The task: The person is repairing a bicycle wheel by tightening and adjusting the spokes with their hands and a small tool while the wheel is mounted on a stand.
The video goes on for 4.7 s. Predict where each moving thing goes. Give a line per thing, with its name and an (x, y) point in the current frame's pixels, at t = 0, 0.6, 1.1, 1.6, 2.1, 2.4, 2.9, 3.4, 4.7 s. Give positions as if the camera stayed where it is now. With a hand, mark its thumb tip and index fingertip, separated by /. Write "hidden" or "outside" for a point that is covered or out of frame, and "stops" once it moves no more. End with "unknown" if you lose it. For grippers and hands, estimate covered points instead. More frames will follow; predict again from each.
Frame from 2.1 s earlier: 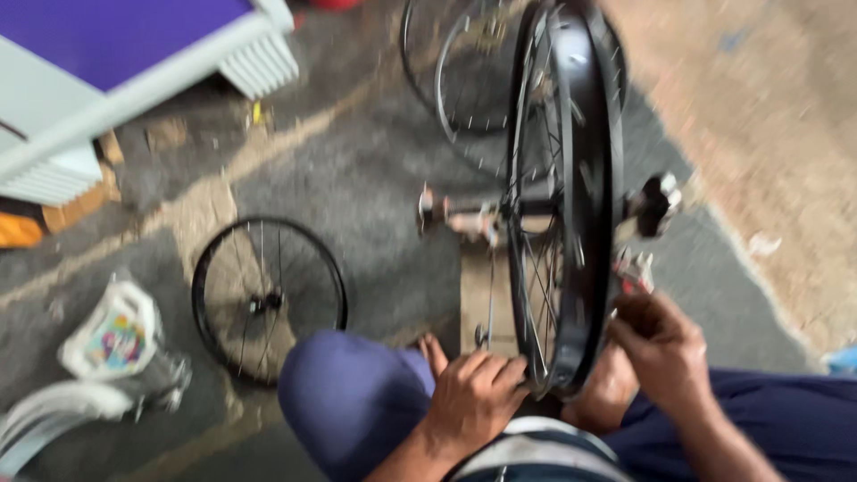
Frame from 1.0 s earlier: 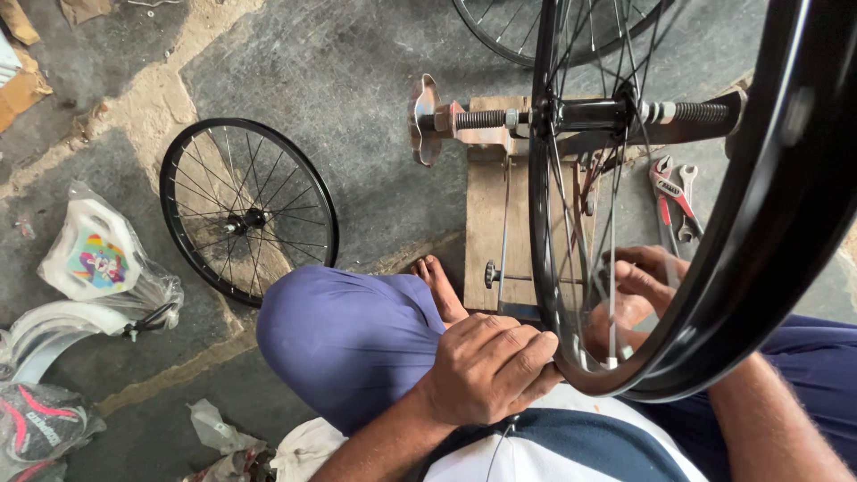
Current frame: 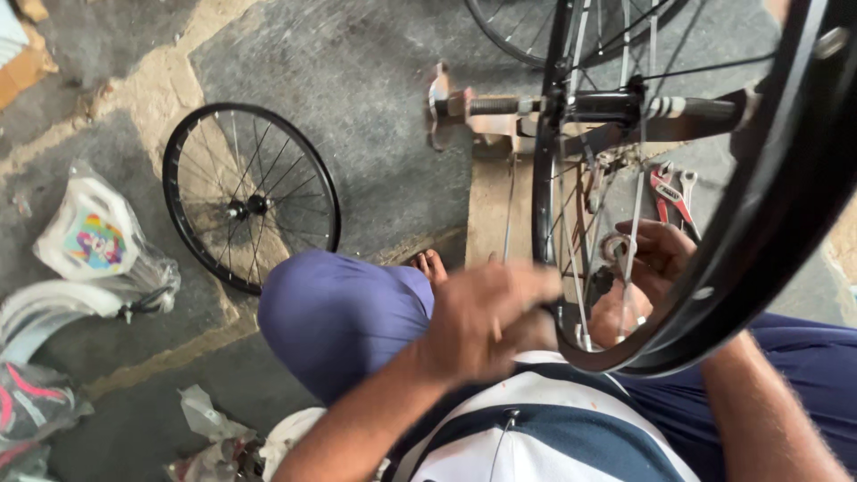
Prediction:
black spoked bicycle wheel: (600, 106) (642, 89) (651, 89) (643, 84) (654, 81) (651, 77) (638, 82) (649, 82) (641, 79)
small round metal spoke wrench: (616, 249) (591, 270) (581, 274) (590, 266) (593, 264) (604, 257) (569, 257) (572, 254) (578, 247)
left hand: (564, 328)/(559, 284) (581, 237)/(566, 166) (600, 234)/(576, 163) (597, 244)/(582, 171) (596, 241)/(579, 168) (594, 237)/(579, 171) (579, 209)/(572, 185) (582, 210)/(574, 190) (581, 210)/(574, 195)
right hand: (621, 264)/(623, 228) (598, 279)/(600, 245) (589, 275)/(597, 250) (600, 267)/(591, 250) (599, 271)/(602, 251) (624, 261)/(614, 237) (638, 222)/(582, 230) (564, 257)/(573, 243) (582, 264)/(580, 216)

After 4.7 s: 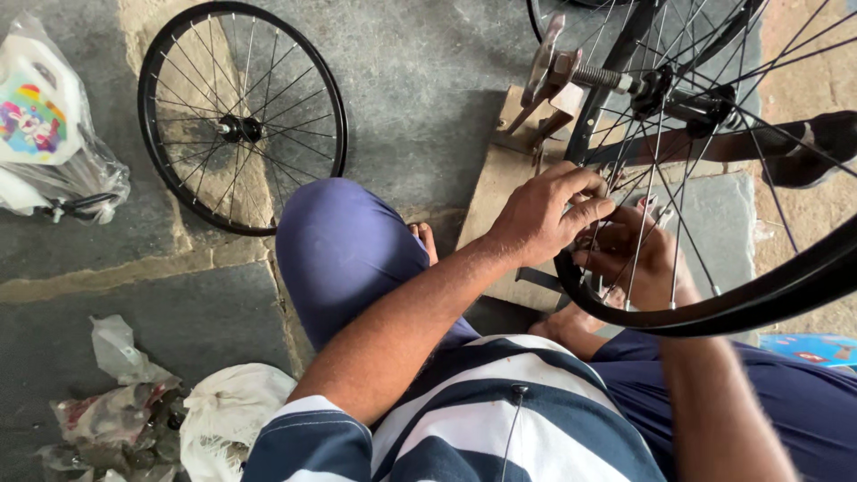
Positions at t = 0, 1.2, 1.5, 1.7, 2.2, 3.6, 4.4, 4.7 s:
black spoked bicycle wheel: (686, 102) (669, 102) (659, 105) (659, 104) (669, 109) (674, 107) (677, 103) (691, 109)
small round metal spoke wrench: (584, 244) (619, 259) (584, 278) (585, 275) (591, 280) (597, 277) (609, 262) (623, 258)
left hand: (606, 207)/(597, 194) (571, 321)/(580, 286) (574, 320)/(581, 285) (575, 319)/(582, 284) (581, 328)/(588, 291) (579, 326)/(583, 286) (588, 329)/(597, 300) (617, 214)/(601, 186)
right hand: (586, 260)/(590, 217) (618, 271)/(621, 255) (603, 278)/(595, 266) (595, 305)/(601, 268) (593, 330)/(597, 290) (605, 279)/(598, 282) (633, 259)/(610, 259) (644, 263)/(635, 245)

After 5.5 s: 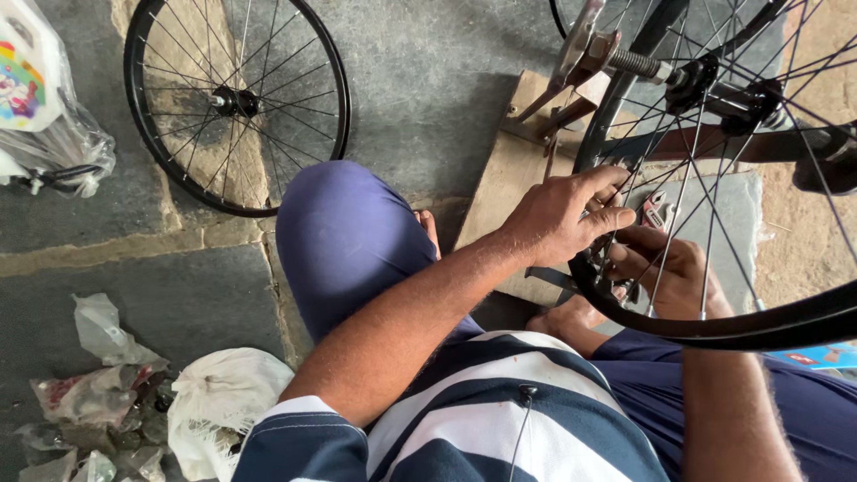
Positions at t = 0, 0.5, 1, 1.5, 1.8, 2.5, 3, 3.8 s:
black spoked bicycle wheel: (723, 96) (717, 97) (721, 96) (725, 96) (727, 94) (723, 96) (707, 95) (689, 107)
small round metal spoke wrench: (605, 249) (612, 240) (613, 272) (614, 249) (621, 253) (615, 270) (610, 285) (610, 278)
left hand: (630, 219)/(622, 171) (635, 225)/(625, 173) (651, 232)/(638, 194) (642, 226)/(628, 217) (629, 217)/(615, 207) (633, 273)/(626, 262) (628, 277)/(618, 261) (613, 284)/(626, 261)
right hand: (612, 251)/(603, 232) (634, 211)/(618, 211) (613, 277)/(615, 242) (641, 250)/(640, 215) (635, 252)/(634, 223) (630, 309)/(634, 280) (624, 323)/(624, 315) (618, 336)/(616, 307)

